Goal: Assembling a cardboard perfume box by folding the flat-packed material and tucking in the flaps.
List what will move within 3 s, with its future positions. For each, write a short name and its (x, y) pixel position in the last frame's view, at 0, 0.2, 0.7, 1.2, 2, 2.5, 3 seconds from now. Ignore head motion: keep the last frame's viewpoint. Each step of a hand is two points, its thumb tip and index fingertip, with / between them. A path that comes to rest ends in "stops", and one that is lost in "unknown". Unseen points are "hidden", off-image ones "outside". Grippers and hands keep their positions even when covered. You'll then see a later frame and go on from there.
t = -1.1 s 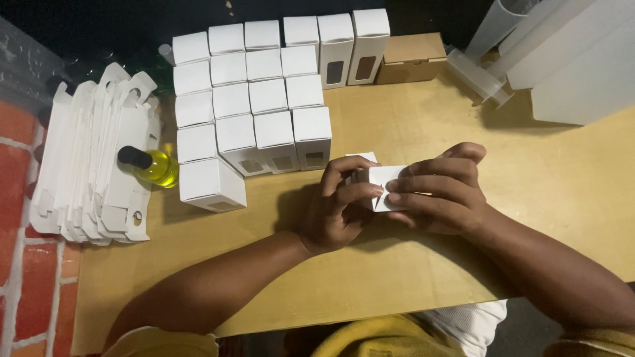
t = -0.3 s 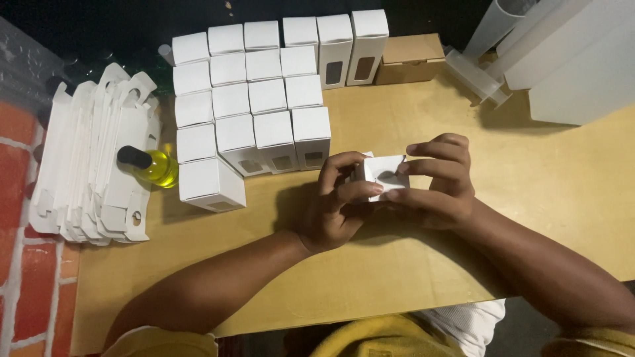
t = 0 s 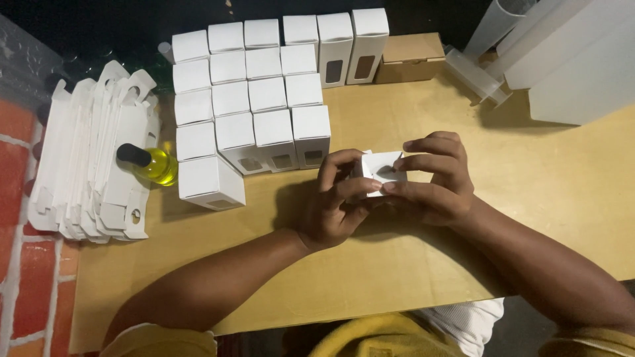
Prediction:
white cardboard perfume box: (378, 176) (381, 180) (384, 184) (383, 183) (378, 181) (381, 178) (398, 160)
left hand: (377, 200)/(376, 189) (381, 202)/(366, 168) (382, 206)/(377, 163) (380, 198)/(382, 165) (373, 202)/(371, 157) (371, 208)/(369, 149) (384, 205)/(360, 146)
right hand: (383, 194)/(385, 190) (390, 206)/(402, 175) (399, 206)/(372, 151) (399, 184)/(378, 155) (389, 205)/(386, 190) (391, 208)/(389, 145) (452, 136)/(430, 100)

